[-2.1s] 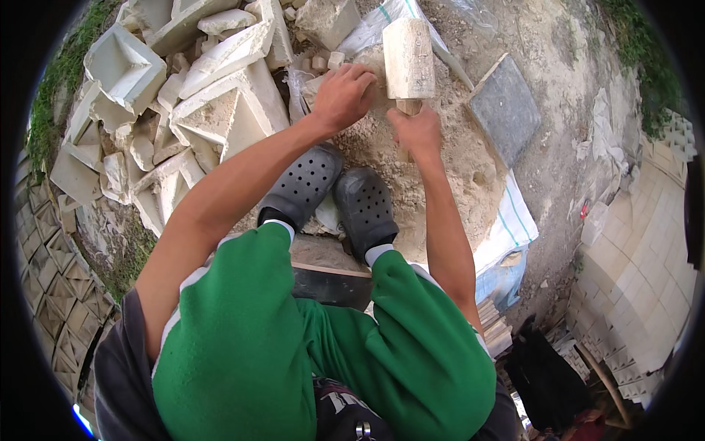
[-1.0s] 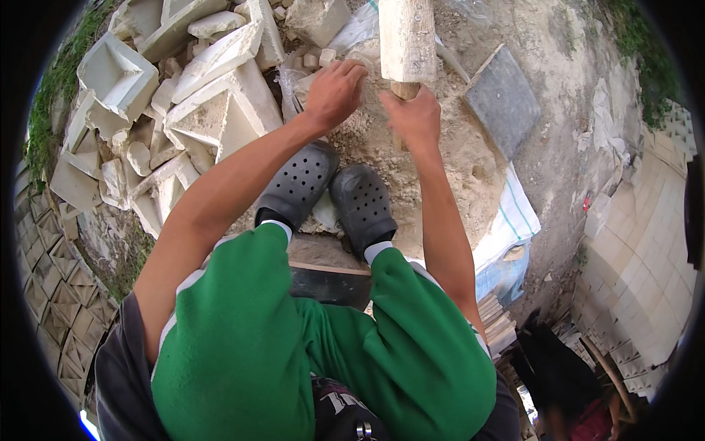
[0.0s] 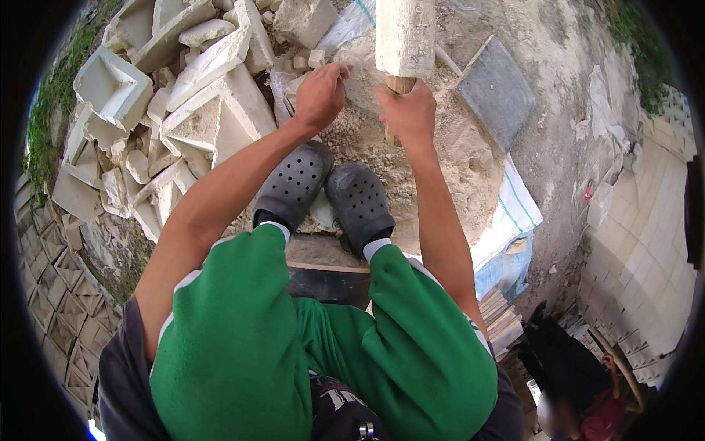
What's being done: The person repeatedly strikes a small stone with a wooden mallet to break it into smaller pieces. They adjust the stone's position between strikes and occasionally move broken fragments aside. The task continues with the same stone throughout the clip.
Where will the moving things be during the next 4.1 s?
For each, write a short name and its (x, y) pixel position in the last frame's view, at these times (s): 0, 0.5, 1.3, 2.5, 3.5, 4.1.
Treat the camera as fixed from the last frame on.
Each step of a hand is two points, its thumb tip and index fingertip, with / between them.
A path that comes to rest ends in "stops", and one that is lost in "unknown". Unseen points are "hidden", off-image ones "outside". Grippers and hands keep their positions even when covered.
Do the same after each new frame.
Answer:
wooden mallet: (404, 44) (395, 60) (392, 55) (470, 104) (475, 133) (474, 142)
left hand: (341, 79)/(344, 74) (344, 80)/(345, 78) (339, 81)/(338, 77) (403, 145)/(404, 107) (408, 144)/(416, 126) (408, 148)/(408, 144)
right hand: (378, 88)/(397, 84) (376, 106)/(398, 103) (373, 105)/(395, 98) (431, 133)/(434, 137) (440, 158)/(437, 162) (440, 166)/(438, 169)

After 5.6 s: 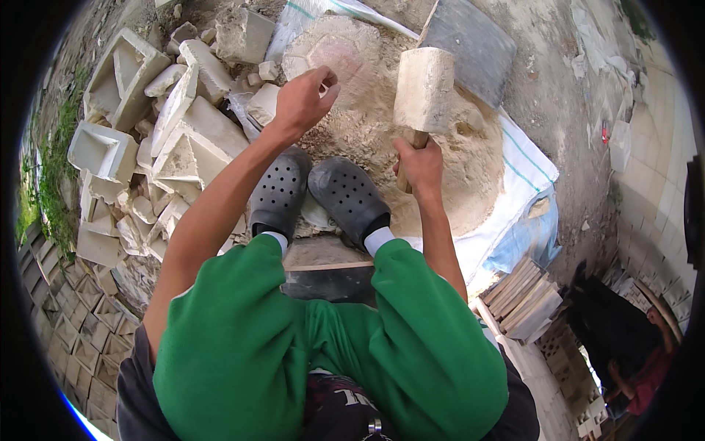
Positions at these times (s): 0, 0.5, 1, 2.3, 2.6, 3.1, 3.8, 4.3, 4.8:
wooden mallet: (423, 99) (380, 78) (331, 43) (343, 35) (341, 35) (337, 38) (324, 43) (341, 50) (338, 47)
left hand: (339, 88)/(332, 83) (322, 71)/(320, 59) (307, 70)/(309, 60) (313, 77)/(313, 70) (312, 78)/(313, 70) (302, 73)/(297, 66) (296, 73)/(295, 62) (301, 76)/(300, 65) (304, 79)/(302, 69)
right hand: (397, 140)/(405, 144) (365, 129)/(377, 126) (328, 91)/(352, 79) (337, 84)/(356, 72) (337, 85)/(357, 77) (333, 90)/(353, 78) (322, 92)/(346, 78) (336, 100)/(358, 87) (340, 94)/(364, 78)

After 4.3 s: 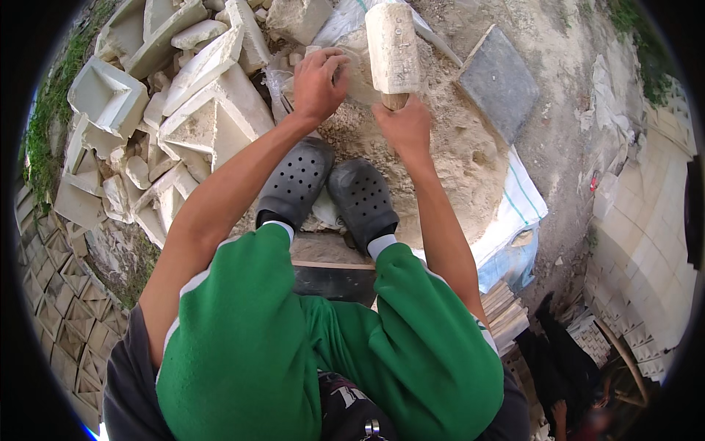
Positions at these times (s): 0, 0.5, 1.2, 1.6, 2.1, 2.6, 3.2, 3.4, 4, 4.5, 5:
wooden mallet: (392, 57) (387, 52) (391, 50) (451, 91) (452, 95) (447, 96) (448, 97) (449, 99) (435, 98) stops
left hand: (345, 71)/(346, 59) (346, 74)/(347, 64) (353, 92)/(360, 69) (376, 91)/(359, 50) (382, 82)/(368, 44) (387, 115)/(384, 72) (391, 138)/(406, 118) (375, 111)/(369, 107) (329, 142)/(329, 122) (329, 140)/(327, 140) (376, 80)/(371, 71)
right hand: (376, 104)/(397, 97) (377, 98)/(402, 88) (379, 97)/(394, 96) (422, 128)/(421, 133) (422, 131)/(422, 138) (419, 132)/(419, 138) (420, 132)/(418, 137) (421, 136)/(420, 142) (411, 138)/(411, 141) stops

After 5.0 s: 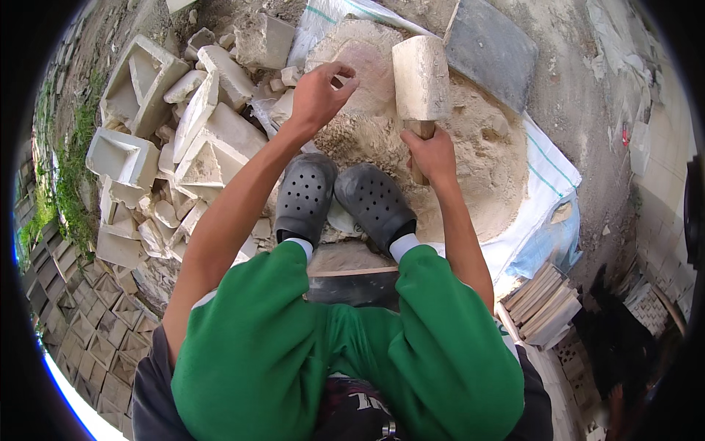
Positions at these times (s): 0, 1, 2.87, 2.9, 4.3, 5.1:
wooden mallet: (421, 86) (385, 59) (376, 48) (366, 51) (398, 52) (393, 98)
left hand: (357, 82)/(351, 75) (340, 74)/(341, 65) (334, 84)/(332, 76) stops
right hand: (406, 133)/(413, 136) (375, 112)/(394, 107) (362, 101)/(386, 90) (361, 102)/(384, 92) (375, 110)/(395, 106) (393, 145)/(408, 143)

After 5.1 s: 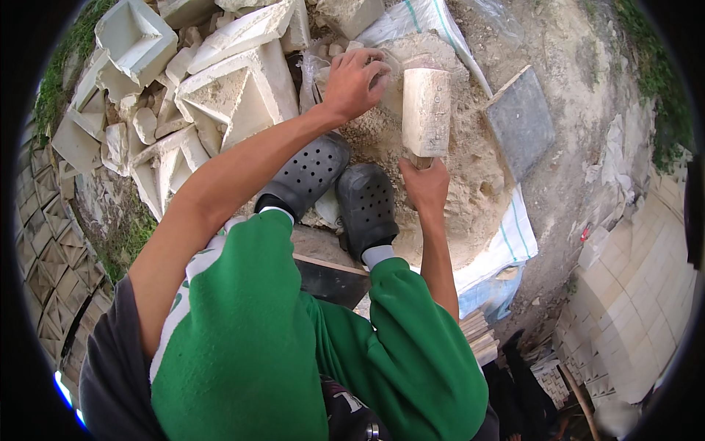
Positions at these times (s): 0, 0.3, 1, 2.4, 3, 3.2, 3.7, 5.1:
wooden mallet: (426, 119) (438, 122) (436, 126) (419, 128) (422, 136) (410, 130) (431, 124) (489, 152)
left hand: (383, 79)/(386, 70) (385, 79)/(384, 69) (383, 79)/(384, 69) (376, 73)/(383, 67) (371, 75)/(382, 64) (369, 73)/(381, 63) (370, 75)/(382, 64) (432, 140)/(446, 106)
right hand: (407, 159)/(417, 163) (406, 154)/(419, 149) (406, 164)/(420, 164) (403, 166)/(417, 169) (400, 175)/(416, 168) (401, 175)/(417, 175) (413, 168)/(424, 175) (448, 173)/(447, 181)

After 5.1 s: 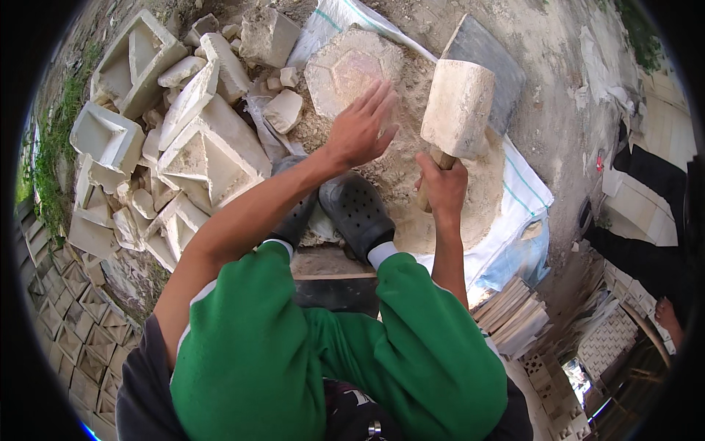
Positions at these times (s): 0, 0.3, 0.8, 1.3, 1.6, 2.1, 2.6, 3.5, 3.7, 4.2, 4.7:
wooden mallet: (455, 117) (447, 119) (456, 126) (450, 130) (439, 128) (410, 125) (409, 125) (412, 127) (413, 126) (384, 85) (373, 77)
left hand: (395, 128)/(393, 90) (389, 156)/(396, 115) (404, 154)/(407, 120) (308, 130)/(305, 127) (317, 141)/(317, 128) (334, 147)/(329, 133) (329, 151)/(328, 145) (351, 80)/(349, 70) (351, 83)/(351, 67) (349, 85)/(350, 66) (343, 85)/(341, 76)
right hand: (419, 154)/(426, 162) (414, 157)/(423, 164) (421, 160)/(426, 165) (418, 166)/(422, 173) (410, 167)/(415, 172) (391, 171)/(400, 171) (390, 168)/(399, 168) (392, 169)/(400, 170) (392, 169)/(401, 171) (371, 132)/(386, 130) (361, 122)/(379, 114)

